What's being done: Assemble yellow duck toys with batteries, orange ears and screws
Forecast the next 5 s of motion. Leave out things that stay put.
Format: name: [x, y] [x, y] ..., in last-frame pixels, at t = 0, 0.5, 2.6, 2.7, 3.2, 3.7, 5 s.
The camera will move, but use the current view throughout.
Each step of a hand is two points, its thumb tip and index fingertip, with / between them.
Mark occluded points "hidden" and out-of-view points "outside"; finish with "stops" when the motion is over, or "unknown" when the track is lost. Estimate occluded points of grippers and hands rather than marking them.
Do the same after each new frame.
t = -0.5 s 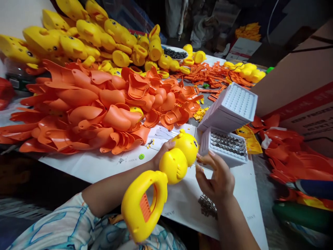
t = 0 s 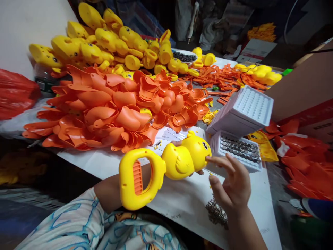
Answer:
yellow duck toy: hidden [180, 146] [159, 144] [159, 146] [162, 146] [169, 151] [179, 155]
right hand: [208, 175]/[225, 153] [239, 219]/[201, 179] [193, 128]/[200, 128] [193, 128]/[200, 128] [193, 127]/[200, 128] [208, 134]/[205, 132] [204, 139]/[199, 142]

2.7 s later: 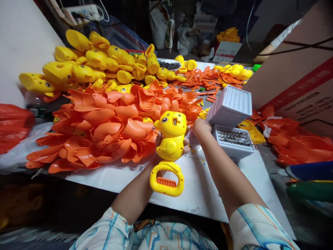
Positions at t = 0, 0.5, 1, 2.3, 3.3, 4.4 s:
yellow duck toy: [170, 149] [172, 149] [179, 152] [188, 153] hidden [185, 156]
small yellow battery cover: hidden hidden [205, 132] [204, 137] hidden [198, 134]
left hand: [161, 130]/[182, 124] [162, 126]/[184, 124] [175, 133]/[191, 134] [192, 142]/[197, 140] unknown
right hand: [191, 128]/[197, 127] [191, 127]/[197, 127] [211, 130]/[205, 129] [207, 135]/[201, 138] [158, 159]/[151, 146] [226, 132]/[202, 124]

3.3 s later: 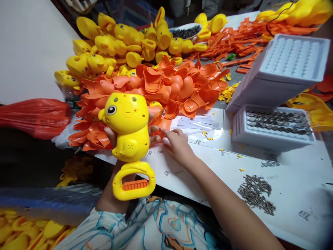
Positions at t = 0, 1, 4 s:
yellow duck toy: hidden [189, 143] [179, 148]
small yellow battery cover: hidden [209, 116] [198, 125]
orange plastic beak piece: hidden [237, 114] [211, 109]
right hand: [166, 145]/[160, 132] [253, 111]/[219, 103] outside

